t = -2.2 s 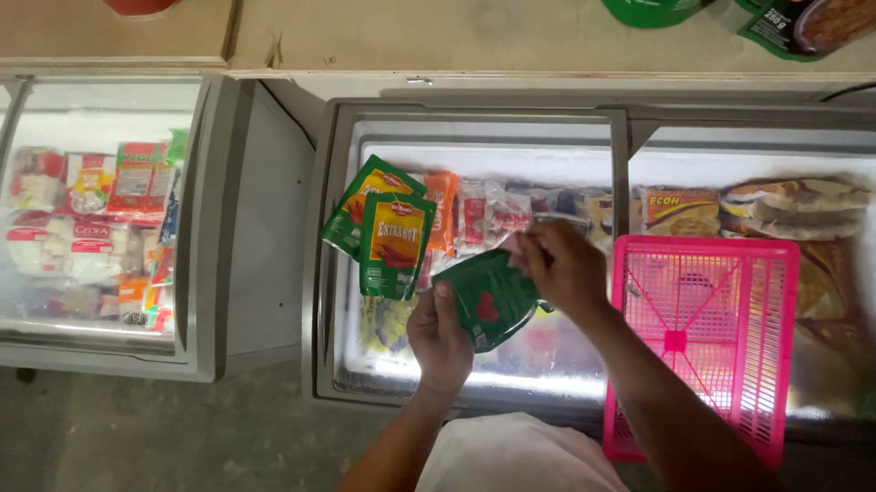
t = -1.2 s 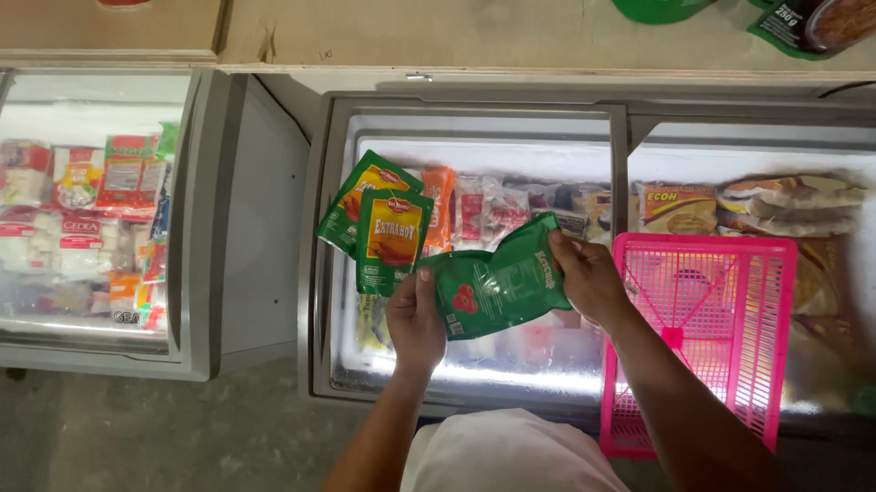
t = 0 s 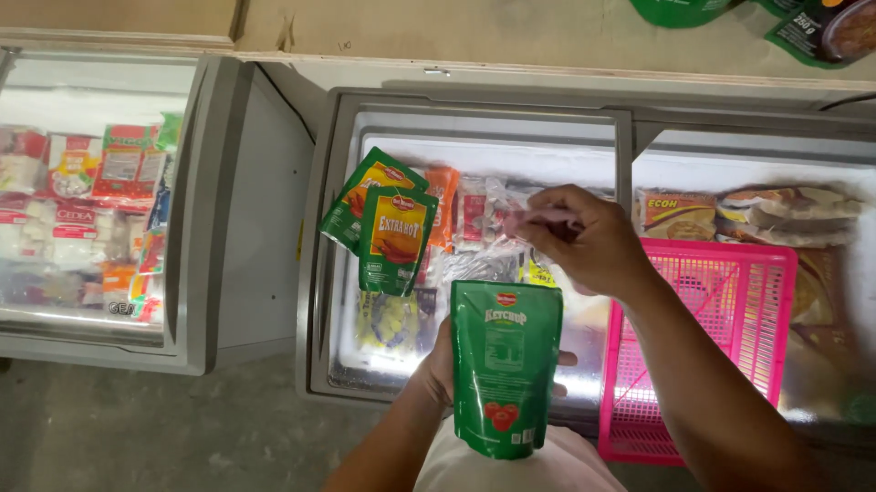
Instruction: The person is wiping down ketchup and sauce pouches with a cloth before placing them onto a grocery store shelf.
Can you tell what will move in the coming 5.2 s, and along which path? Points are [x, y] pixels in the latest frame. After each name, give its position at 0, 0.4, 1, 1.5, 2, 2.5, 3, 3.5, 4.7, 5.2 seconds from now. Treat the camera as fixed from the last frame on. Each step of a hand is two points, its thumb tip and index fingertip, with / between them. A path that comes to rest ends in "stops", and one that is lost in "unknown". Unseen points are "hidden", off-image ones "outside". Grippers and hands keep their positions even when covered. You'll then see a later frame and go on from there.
green ketchup pouch: [504, 366] [477, 313] [480, 304] [495, 327] [497, 331] [498, 290] [487, 279] [481, 272] [461, 274] [507, 321]
pink cloth: [537, 220] [477, 266] [497, 302] [503, 298] [553, 321] [521, 263] [547, 305] [545, 303] [547, 408] [526, 269]
left hand: [467, 289]/[552, 314] [421, 248]/[503, 240] [426, 248]/[510, 248] [449, 259]/[498, 254] [450, 275]/[488, 267] [479, 297]/[521, 272] [468, 286]/[513, 266] [460, 292]/[513, 256] [414, 264]/[463, 211] [477, 322]/[526, 295]
right hand: [521, 238]/[525, 224] [493, 304]/[491, 297] [491, 357]/[480, 327] [516, 306]/[505, 280] [546, 272]/[559, 295] [519, 299]/[507, 272] [511, 333]/[527, 279] [533, 326]/[515, 298] [507, 365]/[502, 361] [538, 248]/[515, 228]

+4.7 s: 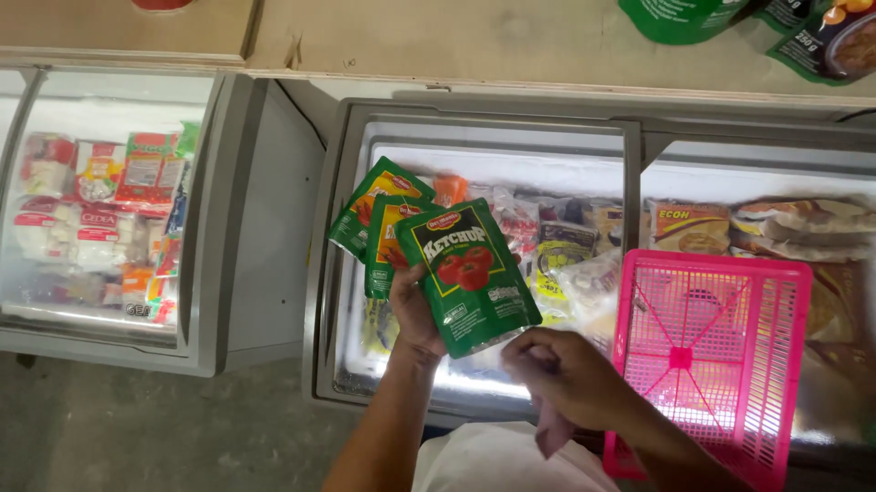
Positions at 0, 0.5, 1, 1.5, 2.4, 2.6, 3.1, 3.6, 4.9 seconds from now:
green ketchup pouch: [467, 277] [513, 326] [516, 337] [530, 306] [530, 27] outside outside outside outside
pink cloth: [552, 414] [532, 274] [587, 310] [601, 276] [586, 241] [584, 154] hidden hidden hidden
left hand: [420, 267]/[470, 215] [483, 327]/[532, 300] [475, 324]/[533, 299] [519, 334]/[537, 295] [548, 53]/[546, 13] outside outside outside outside
right hand: [512, 370]/[507, 366] [544, 253]/[522, 233] [567, 253]/[550, 271] [573, 237]/[573, 251] [616, 149]/[571, 158] [580, 108]/[596, 69] [519, 23]/[531, 5] [531, 29]/[542, 11] [526, 26]/[533, 7]

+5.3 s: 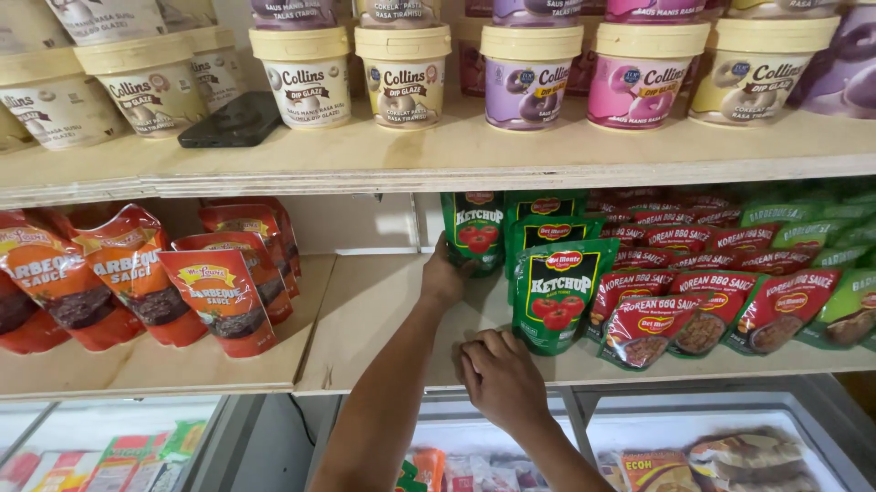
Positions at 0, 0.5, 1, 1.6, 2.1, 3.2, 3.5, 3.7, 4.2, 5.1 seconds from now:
green and yellow Extra Hot sauce pouch: [415, 487] [415, 487] [415, 487] hidden hidden outside outside outside outside outside
left hand: [477, 265]/[446, 231] [475, 261]/[450, 234] [477, 282]/[440, 253] [475, 330]/[454, 295] [469, 340]/[467, 326] outside outside outside outside outside
right hand: [463, 360]/[467, 351] [464, 360]/[467, 351] [464, 357]/[465, 350] [466, 358]/[473, 352] [473, 365]/[477, 356] outside outside outside outside outside

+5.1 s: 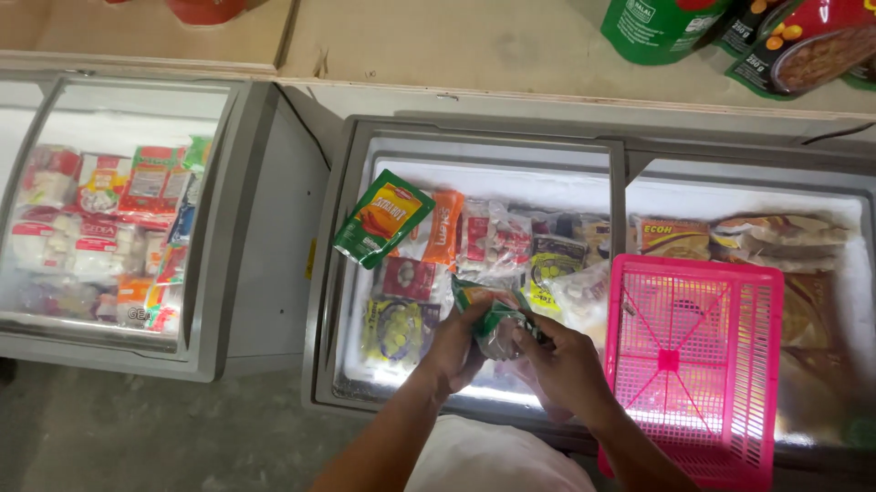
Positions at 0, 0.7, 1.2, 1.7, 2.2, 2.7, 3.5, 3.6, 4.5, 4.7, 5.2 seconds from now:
green and yellow Extra Hot sauce pouch: [493, 317] [505, 321] [514, 323] [523, 316] [524, 315] [507, 310] [510, 317] [506, 322] [511, 321] [509, 319] [499, 308]
left hand: [487, 300]/[498, 292] [484, 328]/[483, 303] [509, 321]/[526, 295] [507, 322]/[510, 293] [503, 336]/[525, 301] [486, 317]/[476, 298] [506, 336]/[491, 267] [530, 375]/[477, 282] [531, 358]/[493, 267] [524, 359]/[496, 269] [529, 345]/[481, 268]
right hand: [517, 335]/[518, 310] [546, 334]/[559, 342] [521, 330]/[536, 328] [527, 319]/[542, 334] [537, 322]/[552, 313] [534, 320]/[537, 311] [533, 334]/[526, 274] [527, 336]/[516, 275] [556, 375]/[509, 326] [547, 371]/[507, 327] [511, 363]/[506, 334]

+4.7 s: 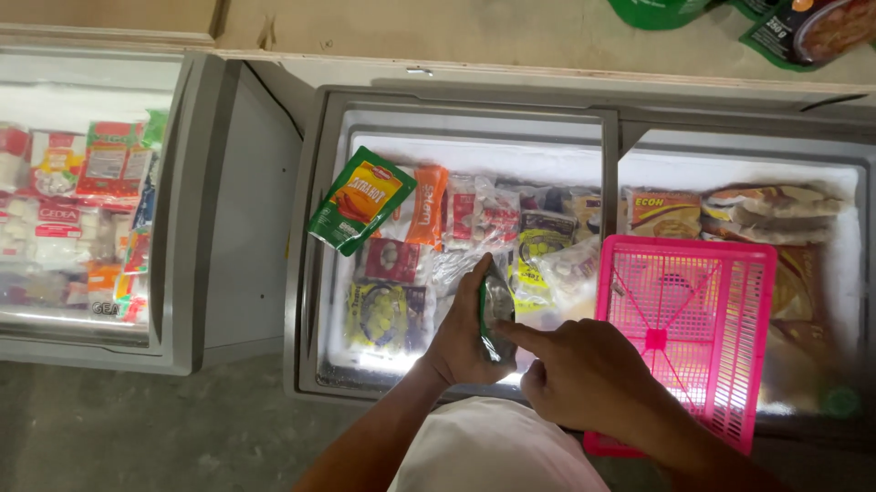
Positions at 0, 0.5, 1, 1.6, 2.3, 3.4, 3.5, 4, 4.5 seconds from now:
pink cloth: hidden hidden hidden hidden hidden hidden [499, 307] [540, 230] [554, 220]
green and yellow Extra Hot sauce pouch: [497, 314] [488, 302] [498, 311] [510, 283] [499, 315] [487, 280] [475, 274] [492, 299] [481, 294]
left hand: [513, 356]/[484, 260] [519, 339]/[468, 260] [534, 346]/[491, 276] [510, 323]/[488, 263] [480, 320]/[493, 304] [463, 304]/[486, 306] [450, 296]/[475, 283] [442, 326]/[461, 263] [347, 271]/[458, 253]
right hand: [536, 372]/[495, 324] [499, 360]/[494, 330] [508, 315]/[526, 319] [511, 287]/[533, 296] [518, 319]/[523, 306] [476, 335]/[493, 327] [507, 300]/[508, 283] [560, 241]/[559, 221] [558, 242]/[538, 221]

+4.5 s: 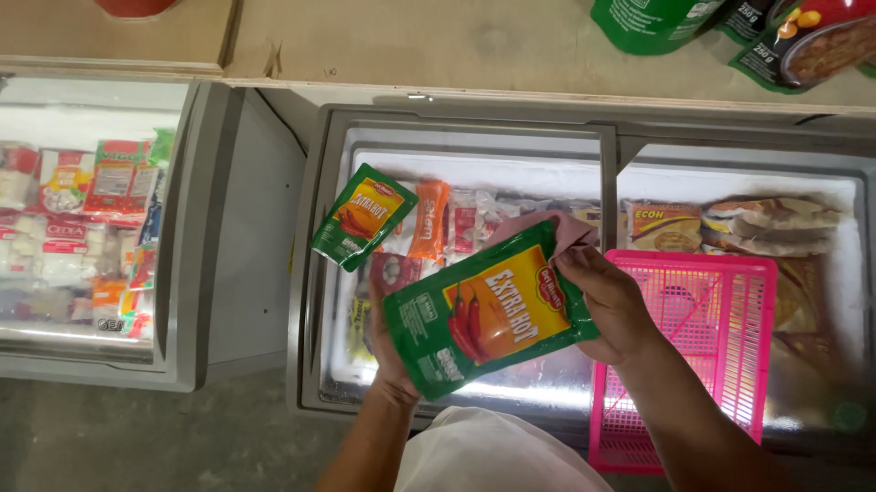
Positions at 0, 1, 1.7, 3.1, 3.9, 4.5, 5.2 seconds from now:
pink cloth: [561, 234] [544, 310] [579, 219] [600, 250] [605, 291] [606, 229] [522, 278]
green and yellow Extra Hot sauce pouch: [490, 306] [451, 306] [468, 332] [483, 338] [503, 363] [521, 339] [509, 348]
left hand: [359, 283]/[468, 266] [393, 276]/[471, 267] [394, 308]/[504, 286] [416, 295]/[482, 297] [441, 340]/[520, 324] [471, 335]/[567, 315] [462, 349]/[529, 327]
right hand: [565, 256]/[545, 235] [552, 267]/[545, 279] [581, 227]/[590, 222] [607, 243]/[587, 222] [566, 292]/[571, 300] [603, 239]/[595, 204] [532, 272]/[530, 268]

